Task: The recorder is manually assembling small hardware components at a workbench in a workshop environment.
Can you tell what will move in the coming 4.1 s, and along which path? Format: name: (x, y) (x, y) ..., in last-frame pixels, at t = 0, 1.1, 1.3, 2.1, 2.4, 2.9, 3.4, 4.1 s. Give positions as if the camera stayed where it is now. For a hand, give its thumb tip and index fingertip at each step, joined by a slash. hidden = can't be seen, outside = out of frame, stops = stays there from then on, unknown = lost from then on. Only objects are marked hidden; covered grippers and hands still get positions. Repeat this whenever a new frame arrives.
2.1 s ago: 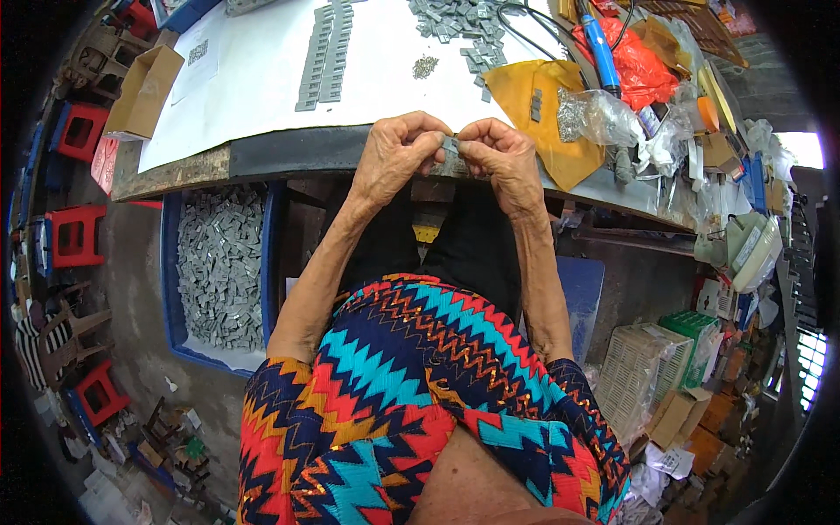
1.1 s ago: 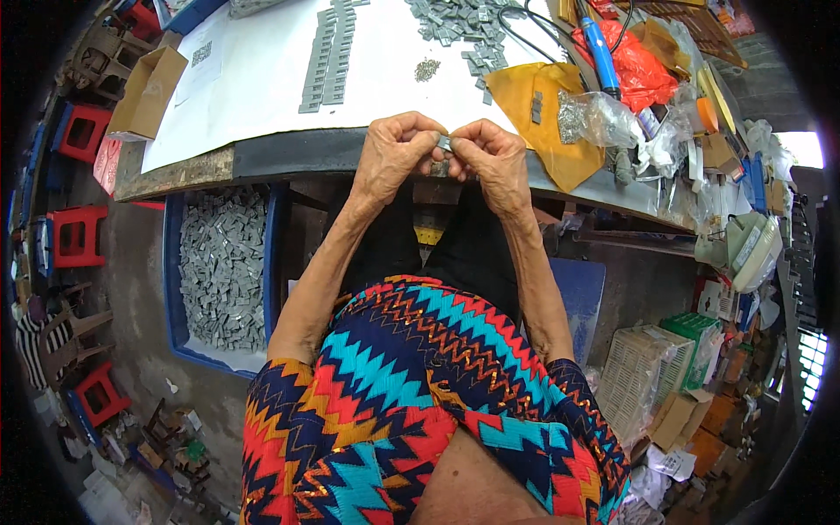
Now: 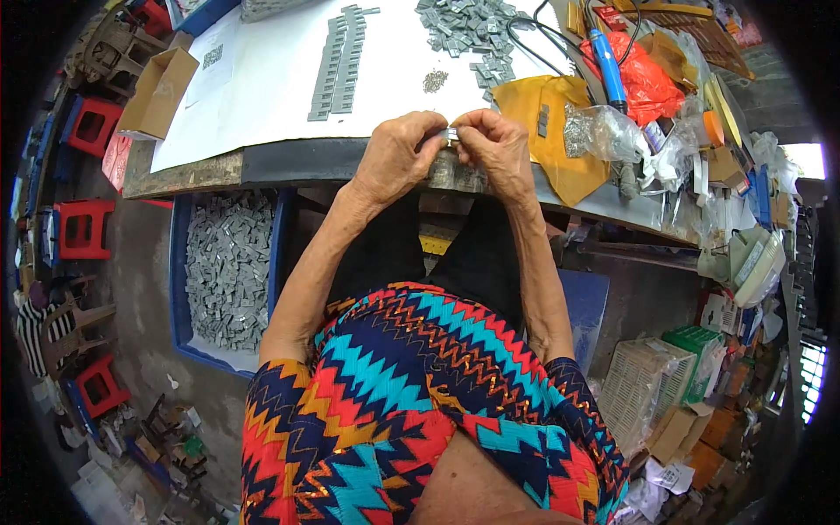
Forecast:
small grey plastic piece: (451, 134) (416, 63) (403, 35) (385, 26) (383, 20) (379, 16) stops
left hand: (442, 140)/(445, 125) (407, 74)/(403, 66) (397, 44)/(390, 38) (378, 30)/(378, 26) (376, 25)/(376, 22) (370, 23)/(370, 19) (387, 21)/(389, 19) (451, 55)/(452, 45)
right hand: (463, 129)/(456, 129) (484, 147)/(484, 137) (475, 151)/(476, 141) (473, 154)/(472, 144) stops

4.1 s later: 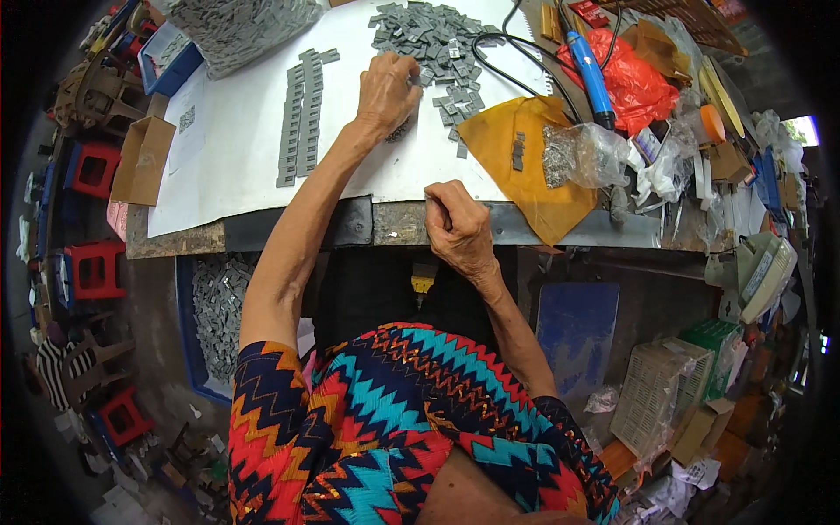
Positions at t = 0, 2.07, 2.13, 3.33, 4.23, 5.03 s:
tiny metal spring clip: hidden hidden hidden hidden (529, 125) (511, 134)
left hand: (415, 88)/(414, 77) (394, 175)/(395, 168) (394, 175)/(394, 168) unknown
right hand: (437, 204)/(434, 194) (526, 126)/(534, 122) (527, 125)/(535, 122) (526, 123)/(535, 123) (541, 121)/(533, 118) (517, 131)/(515, 125)

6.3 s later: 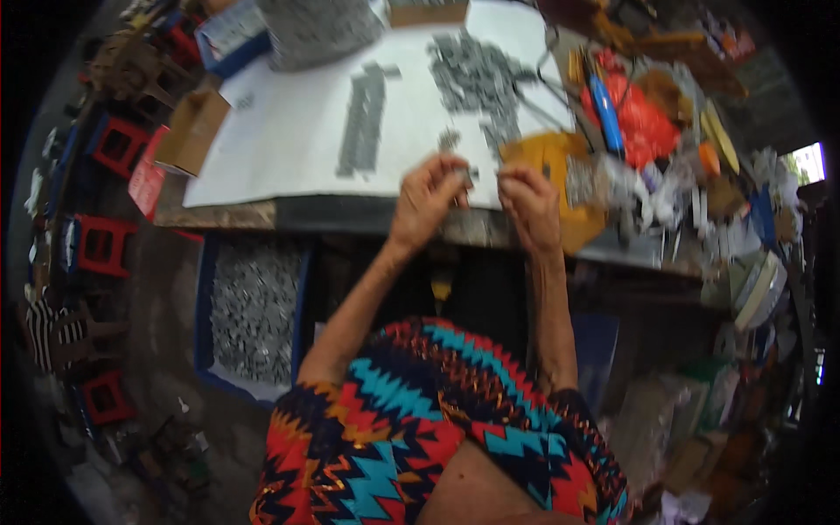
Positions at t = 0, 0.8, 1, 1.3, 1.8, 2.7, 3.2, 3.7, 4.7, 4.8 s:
small grey plastic piece: (470, 175) (474, 193) (473, 194) (467, 195) (464, 188) (422, 111) (417, 101) (406, 85) (400, 81) (400, 81)
tiny metal spring clip: (499, 175) (480, 194) (478, 195) hidden hidden hidden hidden hidden hidden hidden
left hand: (462, 178)/(469, 170) (466, 191)/(474, 188) (465, 192)/(474, 190) (462, 193)/(470, 192) (456, 194)/(460, 188) (416, 113)/(413, 107) (410, 105)/(407, 99) (400, 90)/(396, 87) (434, 107)/(434, 103) (443, 110)/(439, 105)
right hand: (507, 184)/(501, 175) (485, 197)/(486, 192) (483, 200)/(483, 192) (478, 198)/(478, 193) (472, 187)/(471, 188) (490, 207)/(489, 201) (487, 209)/(485, 202) stops

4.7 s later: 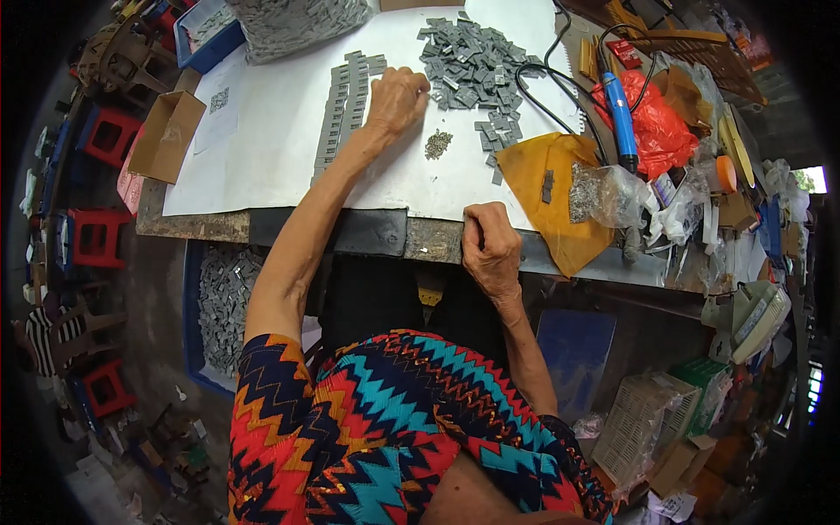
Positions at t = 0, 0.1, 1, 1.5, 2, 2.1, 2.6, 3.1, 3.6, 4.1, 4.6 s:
small grey plastic piece: hidden hidden (426, 91) (422, 178) (421, 186) (420, 187) (421, 188) (421, 188) (421, 187) (424, 188) (467, 197)
tiny metal spring clip: hidden hidden hidden hidden hidden hidden hidden hidden hidden (562, 158) (550, 174)
left hand: (422, 94)/(422, 89) (433, 98)/(429, 91) (427, 100)/(434, 86) (424, 188)/(425, 166) (423, 196)/(426, 176) (422, 197)/(425, 176) unknown
right hand: (477, 222)/(475, 213) (476, 220)/(474, 212) (489, 225)/(487, 219) (576, 189)/(574, 184) (561, 164)/(563, 160) (558, 164)/(562, 159) (555, 164)/(560, 160) (556, 162)/(563, 160) (559, 162)/(566, 161) (565, 158)/(565, 162) (558, 173)/(555, 167)

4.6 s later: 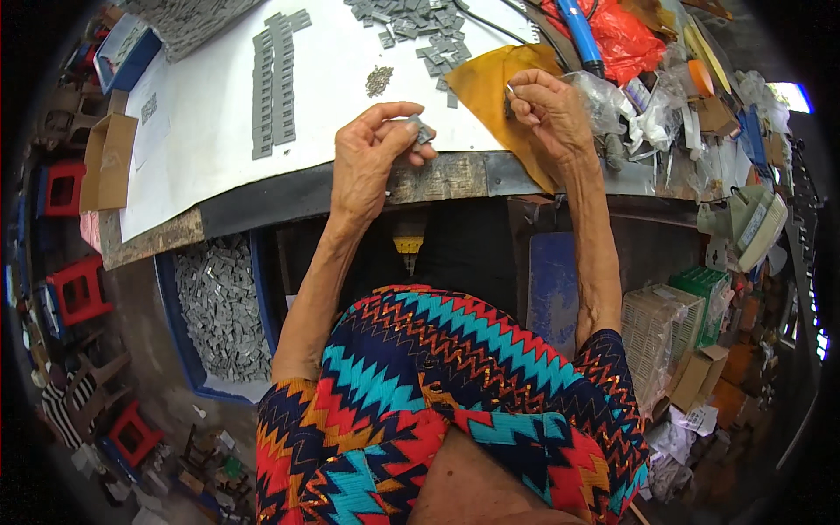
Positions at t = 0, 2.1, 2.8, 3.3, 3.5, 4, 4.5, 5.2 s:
small grey plastic piece: (420, 130) (429, 145) (425, 147) (426, 147) (421, 146) (415, 138) (397, 125) (324, 53)
tiny metal spring clip: (509, 91) (436, 141) hidden hidden hidden hidden hidden hidden
left hand: (414, 124)/(420, 110) (421, 143)/(422, 132) (420, 146)/(423, 137) (420, 147)/(426, 138) (416, 151)/(420, 137) (408, 145)/(409, 127) (388, 132)/(388, 117) (324, 59)/(318, 58)
right hand: (517, 88)/(513, 83) (445, 145)/(443, 140) (440, 147)/(436, 142) (440, 140)/(436, 141) (438, 137)/(433, 137) (431, 130)/(422, 127) (420, 117)/(411, 115) (456, 140)/(453, 132)

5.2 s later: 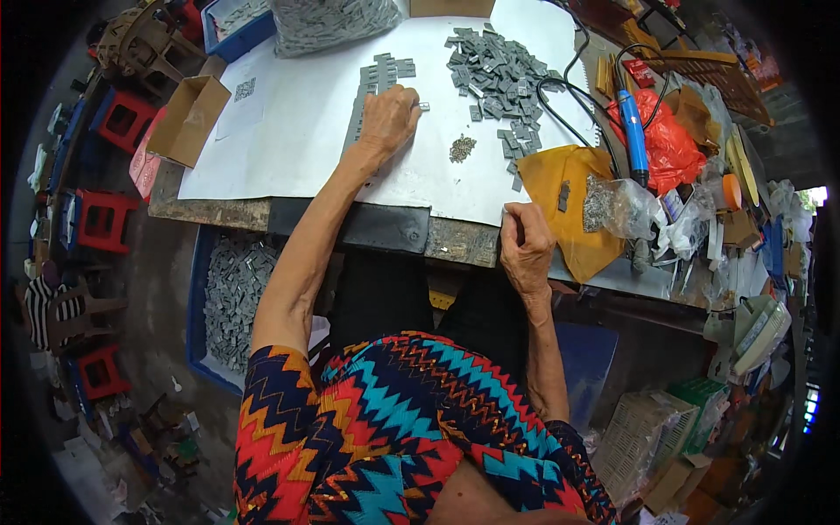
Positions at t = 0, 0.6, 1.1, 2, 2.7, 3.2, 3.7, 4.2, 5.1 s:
small grey plastic piece: (423, 106) (419, 92) (414, 80) stops
small grey plastic piece: hidden hidden hidden (473, 106) (482, 107) (459, 178) (459, 189) stops
left hand: (418, 110)/(413, 107) (411, 97)/(410, 91) (406, 84)/(406, 80) (471, 113)/(470, 103) (479, 109)/(476, 104) (454, 173)/(453, 168) (450, 188)/(451, 182) stops
right hand: (513, 219)/(513, 211) (513, 219)/(512, 212) (513, 221)/(512, 212) (512, 216)/(511, 211) (511, 220)/(511, 212) (585, 188)/(583, 182) (571, 177)/(575, 174) (573, 179)/(577, 174) (575, 181)/(581, 180)

